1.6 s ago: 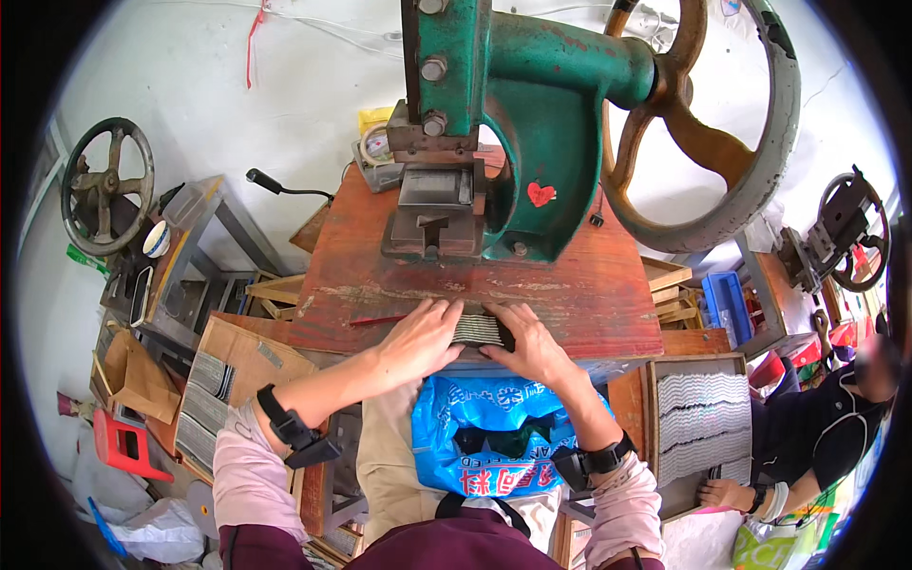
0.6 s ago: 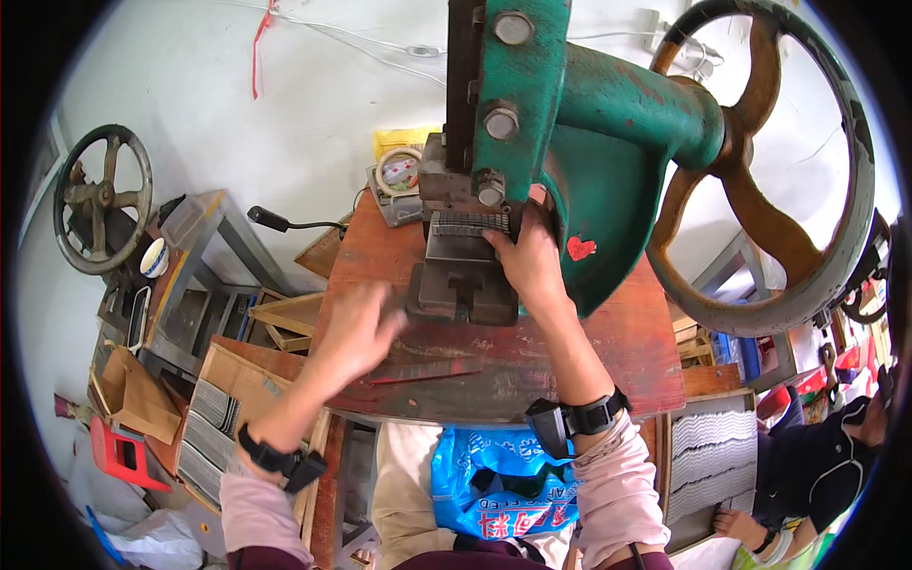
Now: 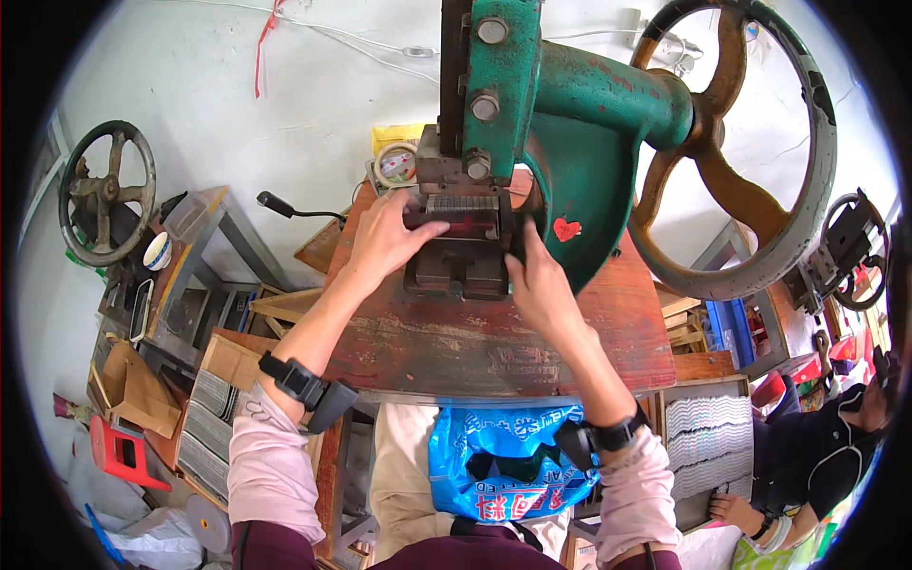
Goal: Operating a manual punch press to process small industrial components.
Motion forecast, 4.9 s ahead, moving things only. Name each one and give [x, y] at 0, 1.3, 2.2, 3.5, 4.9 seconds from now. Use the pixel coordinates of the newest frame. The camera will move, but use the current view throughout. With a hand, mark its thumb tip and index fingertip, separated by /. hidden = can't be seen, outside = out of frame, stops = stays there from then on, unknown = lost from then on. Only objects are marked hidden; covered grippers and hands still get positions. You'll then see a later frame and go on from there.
stack of grey metal strips: [462, 205] [472, 198] [468, 203] [485, 190] [476, 196]
left hand: [437, 229]/[415, 210] [466, 225]/[441, 200] [460, 226]/[434, 202] [252, 314]/[254, 310] [381, 264]/[351, 235]
right hand: [518, 258]/[536, 222] [479, 219]/[513, 187] [475, 222]/[509, 196] [488, 210]/[516, 190] [481, 217]/[524, 188]

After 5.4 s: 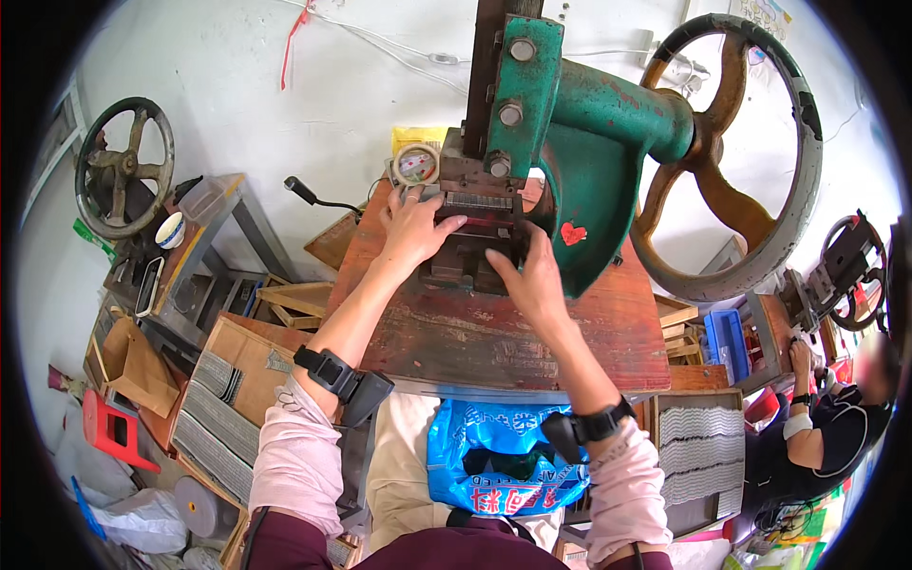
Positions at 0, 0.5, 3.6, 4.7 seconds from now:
stack of grey metal strips: [479, 201] [483, 202] [509, 446] [606, 337]
flat red bar: [473, 222] [477, 225] [426, 351] [426, 351]
left hand: [460, 220]/[441, 200] [467, 225]/[445, 201] [516, 454]/[515, 443] [239, 394]/[224, 380]
right hand: [491, 255]/[526, 224] [777, 85]/[813, 83] [612, 299]/[616, 276] [595, 332]/[605, 318]

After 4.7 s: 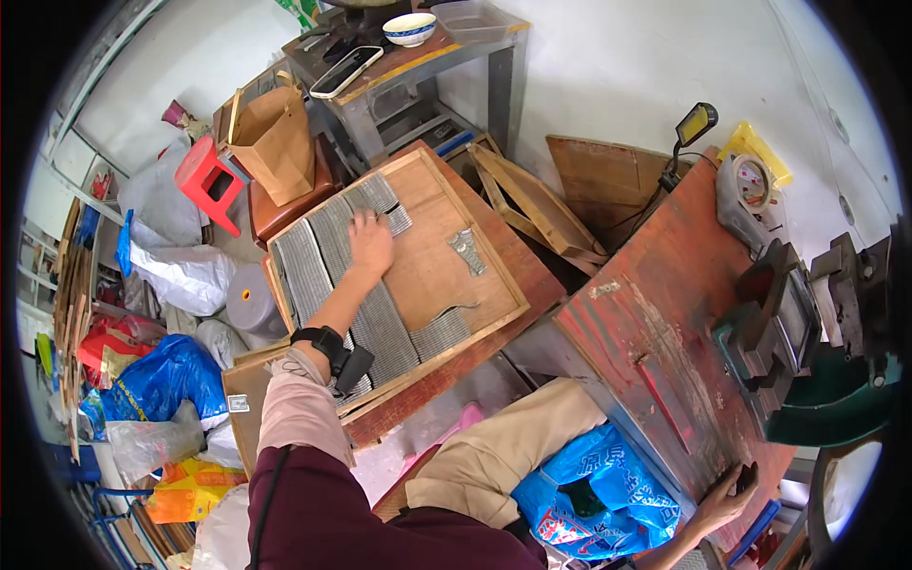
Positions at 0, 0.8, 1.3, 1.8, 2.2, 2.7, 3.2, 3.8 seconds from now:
stack of grey metal strips: [744, 479] [723, 473] [713, 457] [711, 455] [756, 400] [784, 297] [789, 293] [791, 291]
flat red bar: [664, 403] [664, 403] [664, 403] [664, 403] [664, 403] [664, 403] [790, 325] [788, 322]
small bunch of metal strips: [390, 222] [474, 288] hidden hidden hidden hidden hidden hidden
left hand: [385, 238]/[378, 213] [471, 313]/[475, 288] [685, 454]/[708, 433] [683, 457]/[729, 425] [728, 398]/[781, 345] [759, 272]/[780, 214] [757, 306]/[764, 279] [772, 302]/[770, 256]
right hand: [743, 468]/[756, 463] [725, 464]/[740, 460] [695, 475]/[740, 439] [701, 475]/[736, 445] [739, 433]/[788, 401] [790, 325]/[827, 322] [796, 324]/[826, 321] unknown

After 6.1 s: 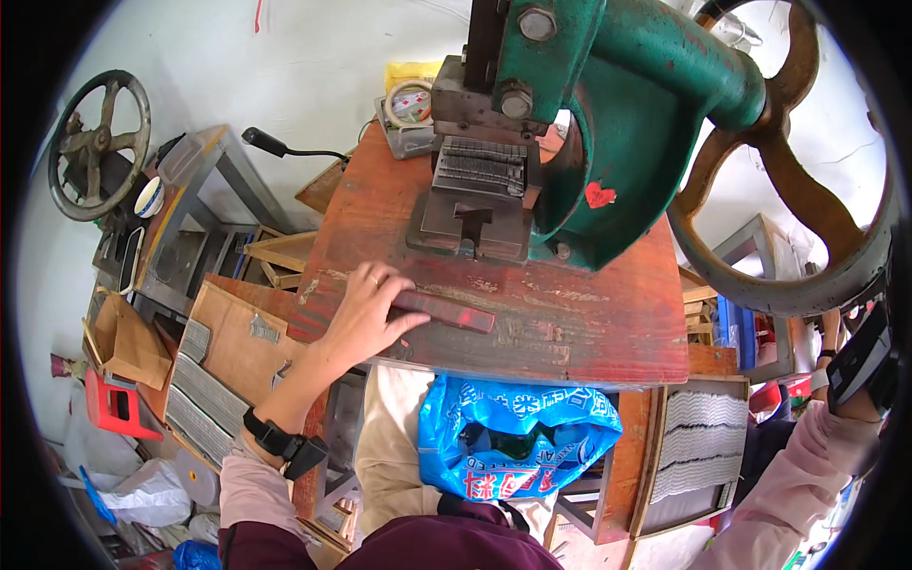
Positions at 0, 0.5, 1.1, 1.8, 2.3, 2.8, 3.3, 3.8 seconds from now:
stack of grey metal strips: [480, 167] [504, 176] [460, 369] [547, 339] [542, 345] [541, 345] [543, 345] [546, 337]
flat red bar: [439, 309] [411, 326] stops
left hand: [420, 300]/[406, 269] [516, 199]/[500, 150] [463, 316]/[503, 345] [537, 360]/[545, 302] [535, 367]/[536, 309] [535, 366]/[535, 315] [532, 367]/[532, 320] [539, 364]/[542, 315]

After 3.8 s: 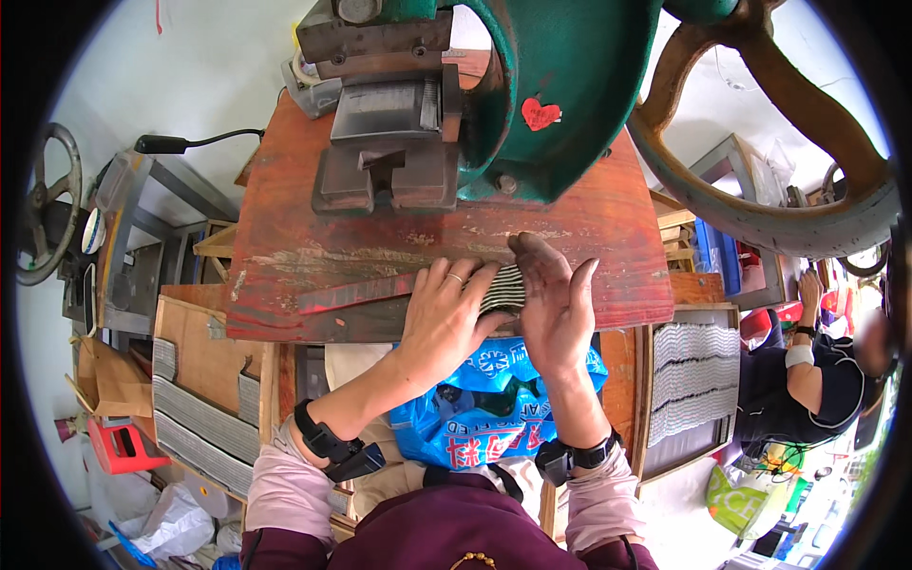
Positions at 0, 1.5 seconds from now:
stack of grey metal strips: [502, 288] [402, 94]
left hand: [500, 318]/[494, 263] [340, 148]/[298, 107]
right hand: [603, 261]/[532, 238] [431, 104]/[478, 52]

